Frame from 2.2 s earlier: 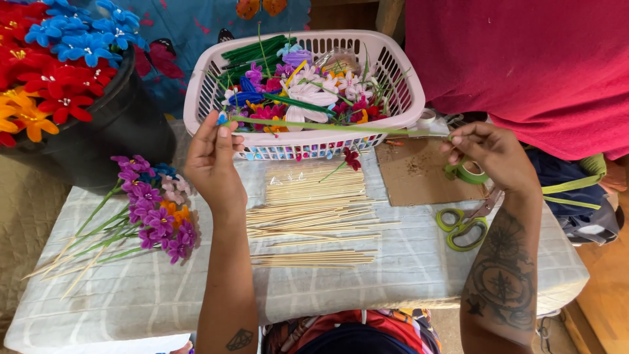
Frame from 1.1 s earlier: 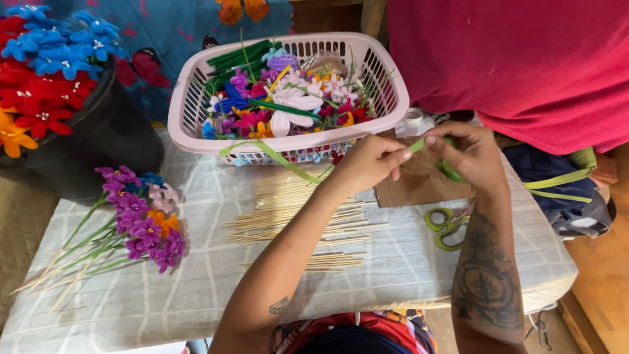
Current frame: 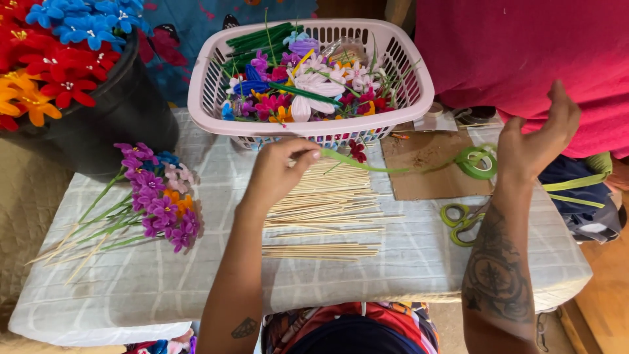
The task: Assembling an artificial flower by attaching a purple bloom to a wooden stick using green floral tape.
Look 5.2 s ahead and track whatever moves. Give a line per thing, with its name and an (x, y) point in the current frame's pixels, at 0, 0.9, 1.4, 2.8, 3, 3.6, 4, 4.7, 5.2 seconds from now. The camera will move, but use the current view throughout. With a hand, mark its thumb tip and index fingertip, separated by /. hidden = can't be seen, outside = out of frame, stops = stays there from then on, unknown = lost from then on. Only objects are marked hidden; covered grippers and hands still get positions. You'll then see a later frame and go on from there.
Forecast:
green floral tape strip: (403, 170) (375, 169) (382, 152) (379, 174) (373, 175) (376, 178) stops
left hand: (318, 156)/(323, 151) (355, 174)/(356, 169) (364, 185)/(367, 182) (362, 147)/(361, 146) (361, 147)/(354, 152) (368, 151)/(360, 156) (369, 150)/(369, 141) (362, 147)/(372, 141) (365, 147)/(374, 139)
right hand: (519, 123)/(550, 82) (359, 180)/(350, 153) (395, 132)/(391, 124) (369, 148)/(366, 151) (366, 153)/(365, 134) (368, 159)/(367, 148) (373, 153)/(371, 142) (368, 152)/(371, 139) (372, 149)/(376, 133)

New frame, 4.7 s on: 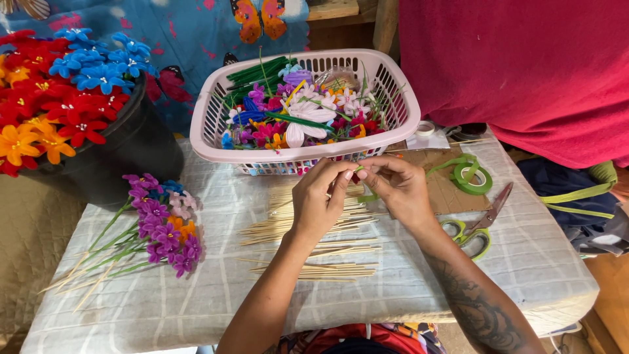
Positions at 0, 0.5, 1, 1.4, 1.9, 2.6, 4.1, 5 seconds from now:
green floral tape strip: (367, 198) (369, 197) (368, 198) (368, 195) (369, 197) (373, 198) (374, 184) (374, 188)
left hand: (349, 169)/(358, 164) (352, 169)/(361, 162) (352, 171)/(361, 163) (352, 172)/(362, 164) (351, 170)/(361, 162) (356, 171)/(363, 164) (353, 180)/(355, 179) (358, 177)/(360, 177)
right hand: (358, 174)/(360, 161) (362, 170)/(365, 155) (364, 170)/(366, 152) (366, 171)/(367, 162) (363, 175)/(360, 158) (365, 170)/(367, 165) (358, 182)/(358, 174) (360, 178)/(360, 170)

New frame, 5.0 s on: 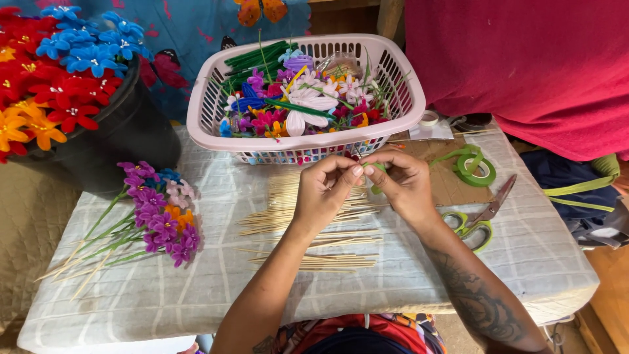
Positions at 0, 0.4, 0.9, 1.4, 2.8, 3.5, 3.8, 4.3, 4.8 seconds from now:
green floral tape strip: (377, 179) (377, 178) (385, 185) (364, 165) (373, 190) (368, 182) stops
thin wooden stick: (328, 181) (328, 181) (327, 183) (327, 180) (331, 186) (327, 193) stops
right hand: (363, 169)/(363, 161) (365, 169)/(367, 159) (366, 169)/(364, 165) (365, 176)/(361, 169) (366, 167)/(365, 161) (362, 189)/(366, 177) (364, 188)/(369, 178) (366, 178)/(367, 177) (364, 179)/(363, 175)

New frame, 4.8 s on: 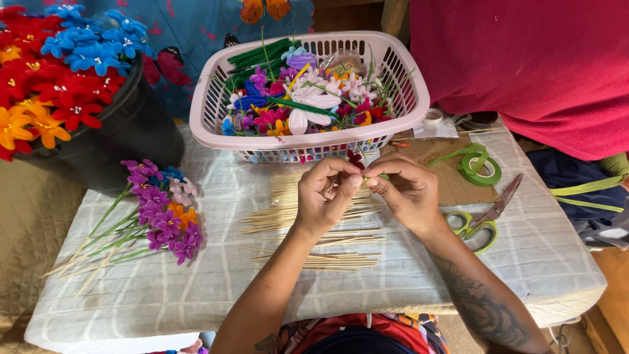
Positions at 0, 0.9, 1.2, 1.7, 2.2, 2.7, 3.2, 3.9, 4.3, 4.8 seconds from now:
green floral tape strip: (371, 178) (368, 171) (366, 170) (367, 168) (368, 166) (364, 161) (365, 165) (380, 182) (381, 181) (378, 172)
left hand: (359, 176)/(358, 171) (365, 170)/(364, 169) (360, 169)/(362, 167) (357, 168)/(359, 162) (366, 174)/(363, 167) (355, 158)/(358, 157) (356, 165)/(360, 158) (357, 163)/(356, 161) (352, 161)/(355, 161) (361, 164)/(361, 158)
right hand: (367, 177)/(366, 173) (370, 169)/(368, 163) (367, 169)/(368, 162) (371, 169)/(366, 169) (373, 163)/(367, 162) (373, 161)/(369, 155) (368, 163)/(364, 156) (372, 155)/(371, 151) stops

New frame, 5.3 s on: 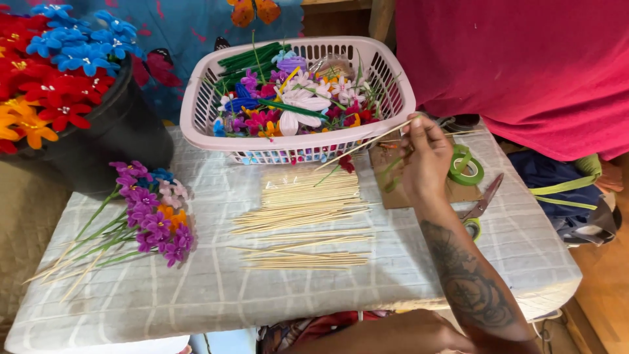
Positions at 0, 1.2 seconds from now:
thin wooden stick: (364, 145) (338, 168)
left hand: outside (355, 158)/(352, 155)
right hand: (415, 120)/(410, 121) (379, 144)/(375, 135)

